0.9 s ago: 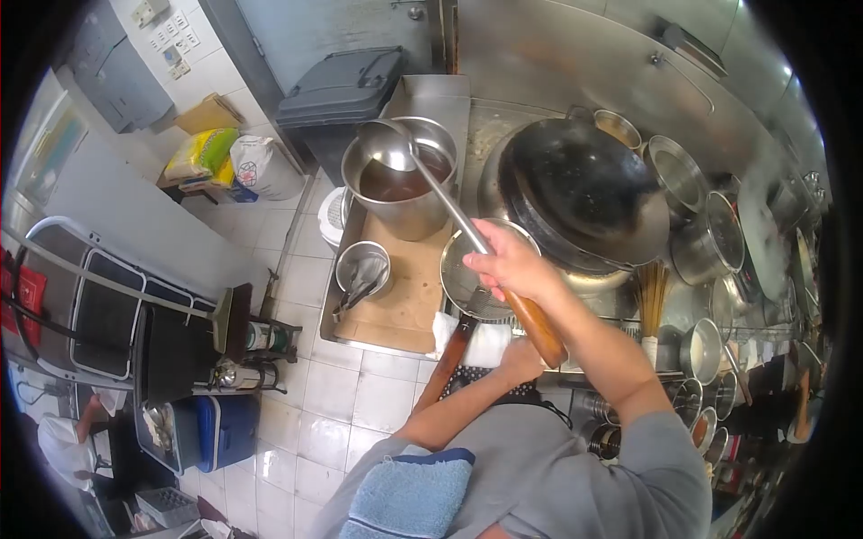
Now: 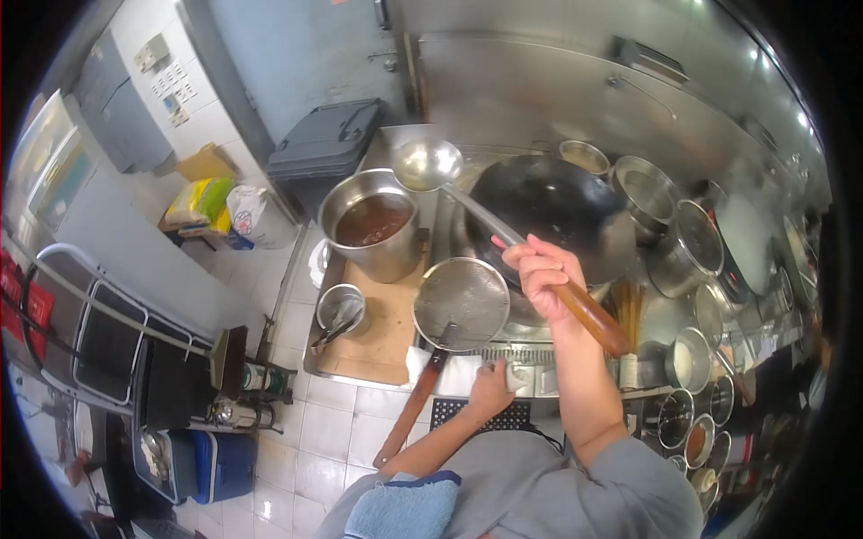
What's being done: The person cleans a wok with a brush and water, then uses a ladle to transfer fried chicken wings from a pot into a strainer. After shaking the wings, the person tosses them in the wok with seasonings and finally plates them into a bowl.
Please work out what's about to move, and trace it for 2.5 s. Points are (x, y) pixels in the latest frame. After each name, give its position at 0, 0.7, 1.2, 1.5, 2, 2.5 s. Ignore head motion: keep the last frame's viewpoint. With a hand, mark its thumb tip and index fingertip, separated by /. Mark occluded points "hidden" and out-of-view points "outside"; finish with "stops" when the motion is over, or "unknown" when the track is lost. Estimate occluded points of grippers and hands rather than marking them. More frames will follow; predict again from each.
steel ladle with wooden handle: (504, 233) (628, 266) (449, 236) (421, 247) (520, 237) (629, 301)
left hand: (512, 392)/(502, 361) (513, 384)/(484, 361) (522, 396)/(483, 366) (511, 404)/(474, 371) (563, 426)/(566, 397) (611, 457)/(610, 435)
right hand: (535, 236)/(503, 239) (623, 290)/(620, 268) (450, 244)/(452, 239) (420, 256)/(427, 257) (536, 243)/(534, 245) (631, 326)/(628, 296)

